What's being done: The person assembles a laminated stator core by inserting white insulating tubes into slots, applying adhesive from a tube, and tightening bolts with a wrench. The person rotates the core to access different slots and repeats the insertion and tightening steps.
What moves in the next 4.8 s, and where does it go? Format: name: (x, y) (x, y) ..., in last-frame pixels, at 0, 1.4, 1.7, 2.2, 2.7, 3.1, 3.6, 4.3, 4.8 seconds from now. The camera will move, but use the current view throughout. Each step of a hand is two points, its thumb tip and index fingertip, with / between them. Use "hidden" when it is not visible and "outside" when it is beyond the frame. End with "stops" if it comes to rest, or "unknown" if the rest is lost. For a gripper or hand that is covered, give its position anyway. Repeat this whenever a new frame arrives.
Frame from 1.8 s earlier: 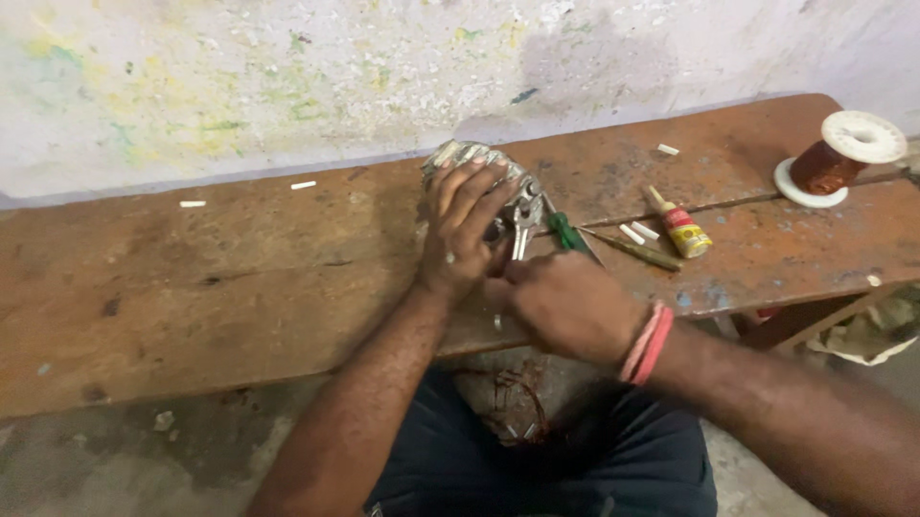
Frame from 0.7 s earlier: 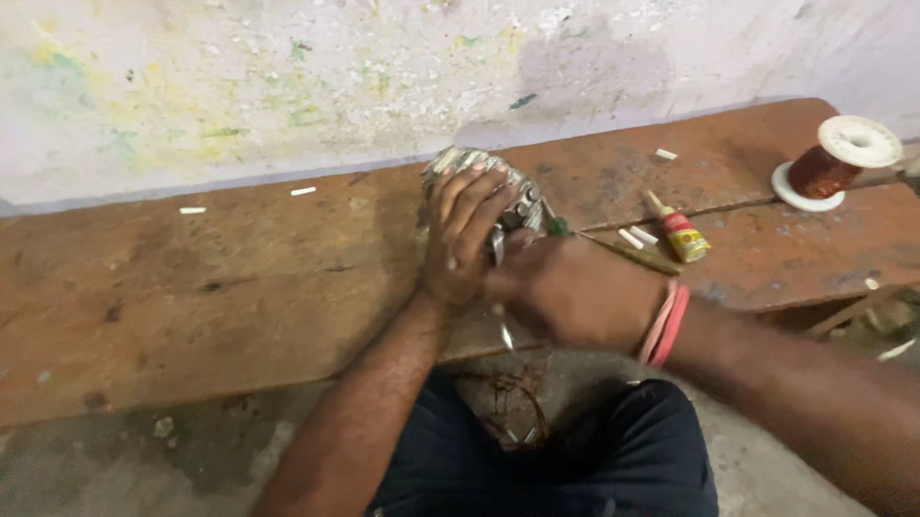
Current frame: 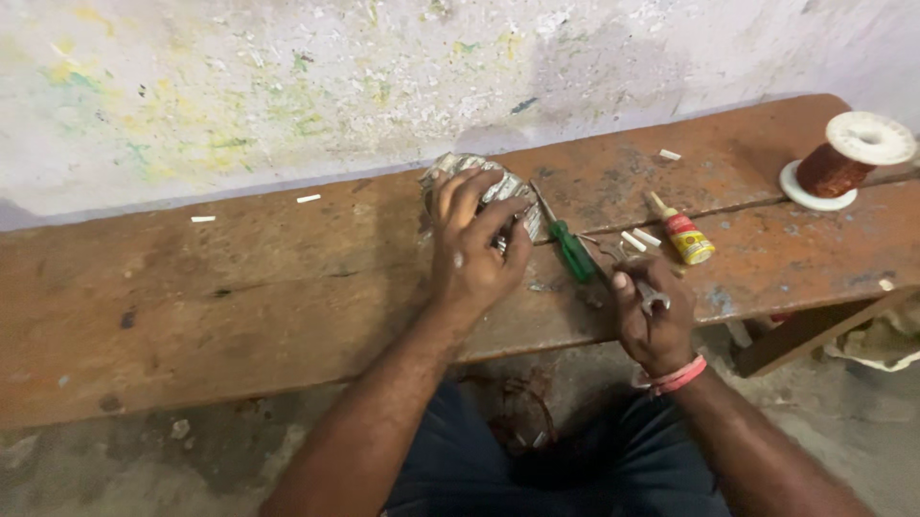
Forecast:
steel open-end wrench: (641, 292) (638, 286) (637, 285) (639, 242) (568, 250) (564, 259) (569, 255) (592, 199) (551, 165)
small steel bolt: hidden (521, 192) (525, 196) (527, 197) (533, 207) (536, 210) (537, 208) (536, 200) (531, 199)
left hand: (521, 224)/(520, 206) (524, 208)/(512, 195) (527, 225)/(517, 202) (538, 221)/(515, 190) (528, 248)/(526, 180) (534, 249)/(545, 194) (536, 254)/(544, 198) (536, 252)/(532, 181) (533, 251)/(524, 180)
right hand: (621, 271)/(620, 267) (615, 270)/(618, 265) (612, 268)/(617, 264) (628, 269)/(629, 241) (563, 242)/(564, 249) (550, 236)/(553, 247) (550, 230)/(555, 253) (562, 194)/(581, 203) (538, 173)/(563, 172)

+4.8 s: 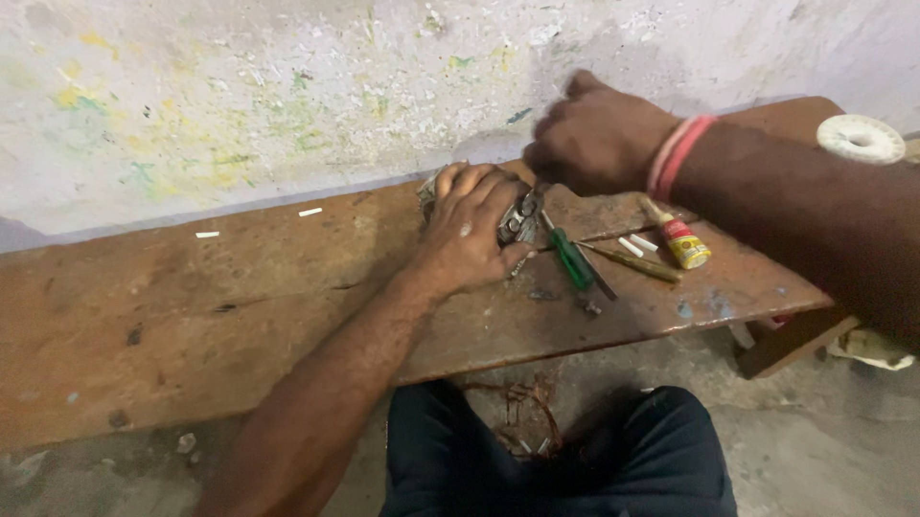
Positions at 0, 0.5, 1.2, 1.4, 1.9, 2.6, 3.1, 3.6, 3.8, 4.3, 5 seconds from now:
steel open-end wrench: (548, 172) (720, 188) (740, 232) (739, 235) (739, 238) stops
left hand: (532, 256)/(523, 187) (538, 215)/(528, 183) (534, 207)/(521, 194) (545, 216)/(520, 177) (534, 222)/(529, 199) (553, 208)/(521, 187) (556, 221)/(524, 170) (544, 227)/(532, 188) (548, 212)/(528, 189) (543, 214)/(524, 192) (550, 215)/(527, 198)
right hand: (535, 180)/(560, 179) (701, 168)/(706, 185) (727, 223)/(737, 228) (725, 222)/(739, 231) (721, 225)/(736, 232) (719, 226)/(736, 227) stops

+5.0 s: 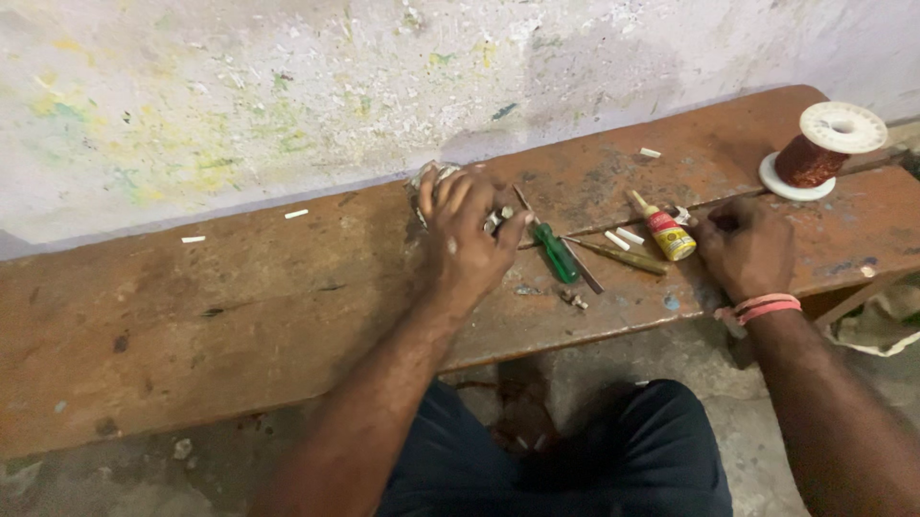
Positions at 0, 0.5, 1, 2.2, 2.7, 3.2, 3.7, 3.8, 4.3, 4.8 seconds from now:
red and yellow adhesive bottle: (666, 230) (666, 230) (666, 230) (666, 230) (666, 230) (666, 230) (665, 221) (674, 214) (605, 252) (566, 253)
small steel bolt: (506, 213) (506, 217) (505, 213) (505, 217) (501, 219) (476, 217) (486, 256) (487, 261) (507, 283) (510, 291)
left hand: (530, 210)/(506, 194) (524, 234)/(516, 194) (528, 216)/(507, 188) (516, 221)/(517, 202) (526, 217)/(503, 205) (485, 225)/(469, 205) (491, 269)/(484, 248) (493, 273)/(486, 254) (512, 297)/(504, 270) (515, 302)/(511, 284)
right hand: (693, 220)/(711, 216) (692, 222)/(714, 219) (695, 220)/(713, 218) (697, 219)/(714, 221) (700, 217)/(714, 219) (703, 217)/(720, 218) (653, 229)/(672, 216) (663, 219)/(683, 209) (600, 278)/(612, 226) (565, 285)/(560, 231)

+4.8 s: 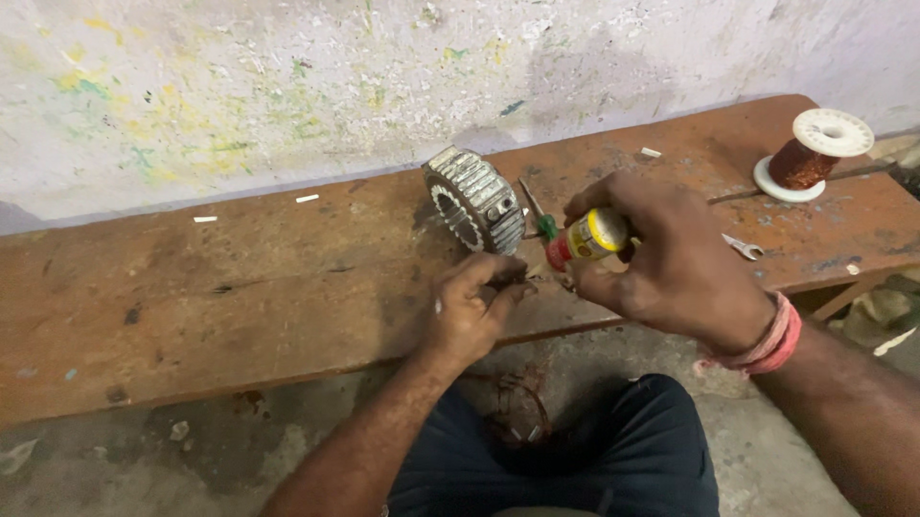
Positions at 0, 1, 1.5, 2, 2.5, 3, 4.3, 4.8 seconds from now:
red and yellow adhesive bottle: (581, 240) (575, 242) (692, 172) (712, 212) stops
small steel bolt: (522, 277) (522, 277) (516, 270) (510, 205) hidden hidden hidden hidden
left hand: (526, 288)/(523, 270) (524, 289)/(518, 270) (512, 280)/(503, 260) (515, 215)/(511, 194) (516, 210)/(520, 196) (517, 221)/(520, 207) (521, 210)/(532, 200) (532, 214)/(532, 185)
right hand: (581, 267)/(579, 215) (563, 265)/(572, 220) (681, 192)/(715, 170) (709, 220)/(737, 214) stops

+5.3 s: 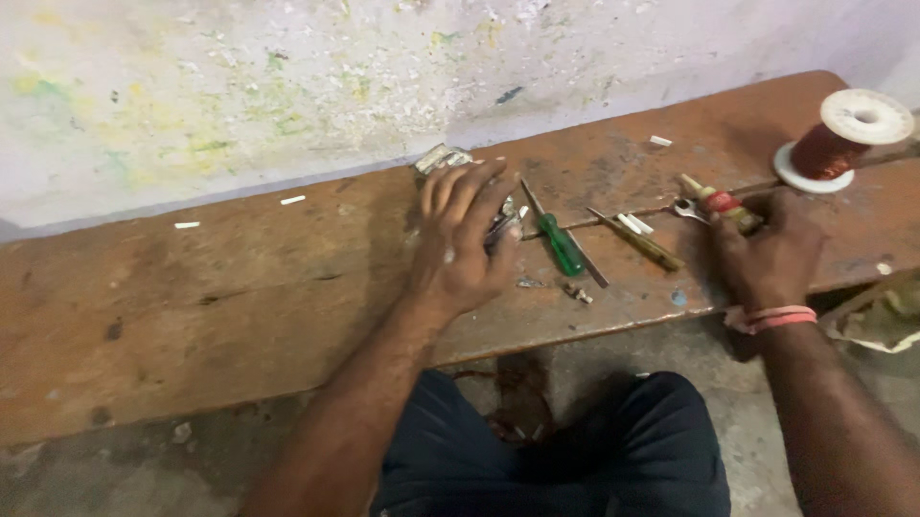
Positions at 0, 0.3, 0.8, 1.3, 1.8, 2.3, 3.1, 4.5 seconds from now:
left hand: (514, 228)/(509, 181) (527, 215)/(504, 197) (525, 210)/(505, 193) (530, 201)/(507, 191) (523, 199)/(506, 187) (521, 197)/(508, 185) (525, 208)/(505, 179) (515, 208)/(517, 181)

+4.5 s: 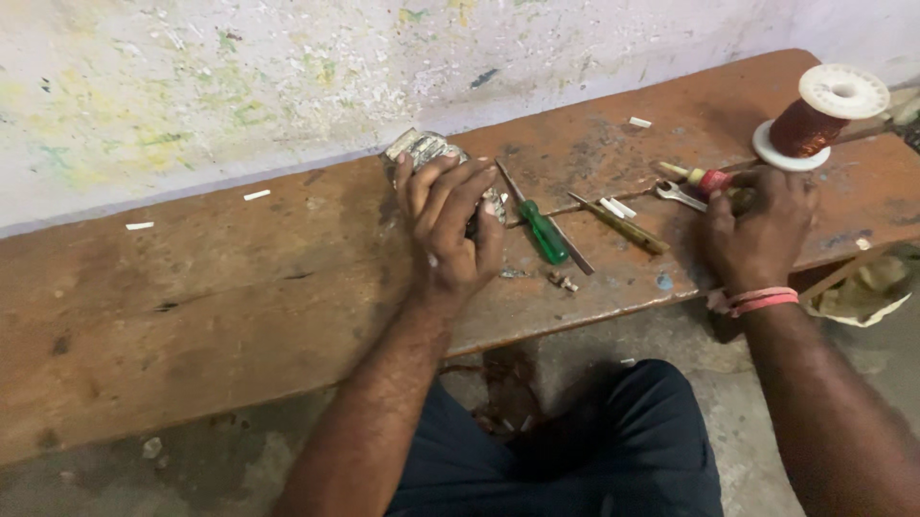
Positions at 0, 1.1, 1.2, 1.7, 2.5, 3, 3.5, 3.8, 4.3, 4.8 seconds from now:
laminated stator core: (441, 187) (437, 190) (442, 189) (437, 189) (442, 204) (436, 209) (432, 210) (447, 212) stops
small steel bolt: (489, 194) (484, 196) (487, 195) (483, 194) (483, 197) (486, 200) hidden hidden hidden (409, 143)
left hand: (490, 202)/(491, 172) (492, 198)/(487, 185) (494, 199)/(490, 180) (493, 196)/(479, 188) (416, 204)/(381, 132) (407, 196)/(401, 164) (435, 200)/(420, 152) (430, 216)/(453, 156) (427, 215)/(448, 157) (574, 303)/(578, 272)

